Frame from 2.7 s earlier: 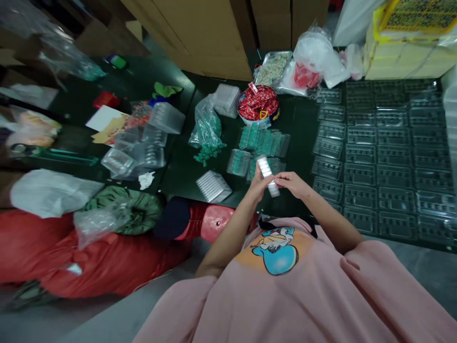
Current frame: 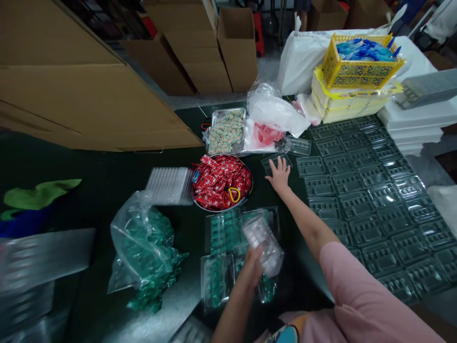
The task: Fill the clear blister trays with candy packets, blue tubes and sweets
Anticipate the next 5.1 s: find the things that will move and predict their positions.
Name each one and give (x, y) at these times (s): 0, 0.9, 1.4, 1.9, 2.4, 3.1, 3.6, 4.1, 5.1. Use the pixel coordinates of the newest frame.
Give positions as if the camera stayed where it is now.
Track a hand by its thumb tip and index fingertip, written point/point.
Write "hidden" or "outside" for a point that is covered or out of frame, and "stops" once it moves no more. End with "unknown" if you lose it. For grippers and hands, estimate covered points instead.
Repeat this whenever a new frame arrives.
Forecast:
small stack of clear blister trays: (263, 245) (264, 240) (261, 241) (257, 247) (257, 244) (264, 241) (261, 215) (273, 218) (255, 216)
left hand: (262, 246)/(264, 236) (261, 239)/(264, 233) (256, 242)/(260, 232) (248, 248)/(254, 235) (249, 246)/(255, 234) (259, 242)/(266, 235) (267, 214)/(257, 204) unknown
right hand: (268, 176)/(271, 161) (305, 153)/(308, 155) (267, 160)/(262, 147) (259, 150)/(254, 143) (260, 146)/(254, 139) (274, 170)/(273, 163) (275, 209)/(271, 207) (279, 226)/(278, 226) (286, 187)/(289, 187)

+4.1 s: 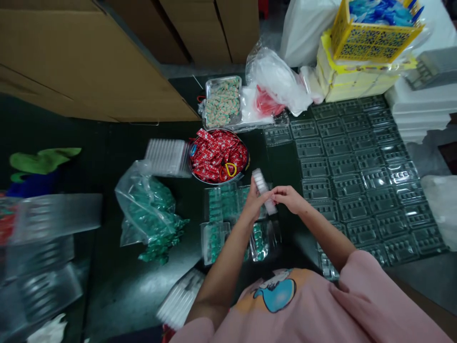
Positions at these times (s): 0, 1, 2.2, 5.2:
small stack of clear blister trays: (264, 191) (248, 190) (266, 214) (282, 244)
right hand: (269, 199)/(269, 199) (281, 166)/(284, 166) (271, 217)/(270, 217) (288, 252)/(288, 246)

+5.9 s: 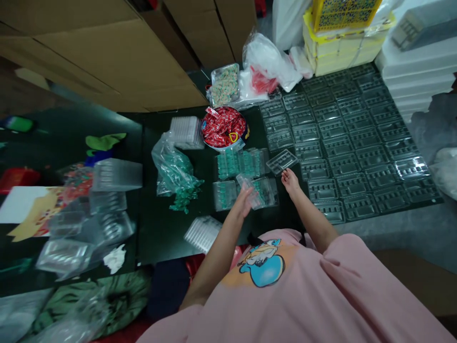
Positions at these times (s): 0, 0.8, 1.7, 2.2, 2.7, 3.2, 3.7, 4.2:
small stack of clear blister trays: (249, 191) (242, 196) (247, 195) (248, 196) (261, 199) (264, 192) hidden hidden
clear blister tray: hidden hidden hidden hidden hidden (279, 195) (283, 197) (298, 186)
left hand: (253, 188)/(246, 181) (242, 192)/(237, 185) (248, 192)/(242, 185) (250, 192)/(244, 185) unknown
right hand: (287, 170)/(287, 170) (292, 150)/(294, 140) (276, 172)/(275, 166) (273, 174)/(271, 168) (263, 205)/(264, 204) (287, 200)/(288, 203) (294, 203)/(295, 201) (303, 194)/(306, 194)

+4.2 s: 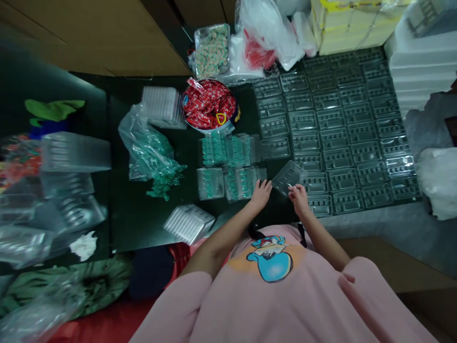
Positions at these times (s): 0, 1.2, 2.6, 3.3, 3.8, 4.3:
thick stack of clear blister trays: (189, 224) (189, 224) (220, 232) stops
clear blister tray: (289, 178) (279, 172) stops
clear blister tray: hidden hidden hidden hidden (276, 208) (284, 191)
left hand: (272, 194)/(278, 187) (183, 235)/(180, 236) (227, 224)/(205, 219) (227, 223)/(205, 215) (223, 222)/(202, 214) (223, 221)/(201, 213)
right hand: (294, 187)/(296, 186) (252, 208)/(252, 204) (227, 227)/(229, 226) (231, 225)/(232, 225) (284, 211)/(285, 211) (284, 199)/(289, 194)

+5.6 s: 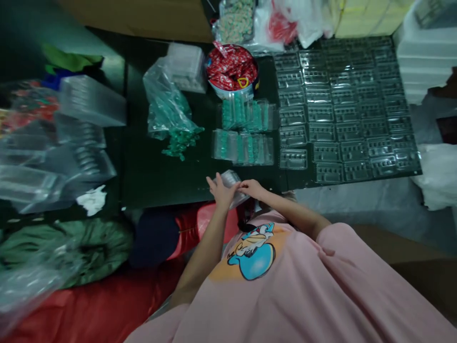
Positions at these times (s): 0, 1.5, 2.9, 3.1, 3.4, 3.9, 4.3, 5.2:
thick stack of clear blister trays: (233, 188) (234, 188) (233, 189) (233, 191) (224, 187) (178, 70) (162, 43) (151, 31)
clear blister tray: hidden (294, 188) (299, 174) (298, 179) stops
scissors with yellow and red handles: (242, 82) (242, 82) (242, 82) (242, 82) (242, 82) (242, 82) (242, 82) (260, 93)
left hand: (238, 183)/(217, 174) (239, 183)/(218, 172) (239, 184)/(218, 173) (237, 184)/(216, 174) (222, 179)/(203, 172) (176, 65)/(144, 34) (177, 41)/(153, 25) (216, 85)/(218, 79)
right hand: (239, 191)/(239, 191) (293, 198)/(295, 198) (295, 183)/(300, 184) unknown

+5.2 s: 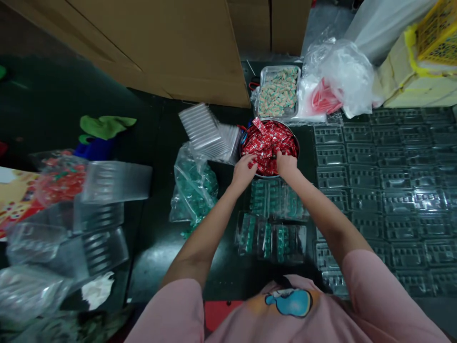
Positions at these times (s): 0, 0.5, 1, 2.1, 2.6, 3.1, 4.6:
scissors with yellow and red handles: (300, 169) (308, 172) hidden (307, 160) stops
left hand: (255, 164)/(258, 156) (262, 162)/(263, 153) (261, 178)/(262, 167) (259, 157)/(266, 151) (256, 161)/(257, 155) stops
right hand: (279, 161)/(280, 157) (310, 174)/(310, 165) unknown

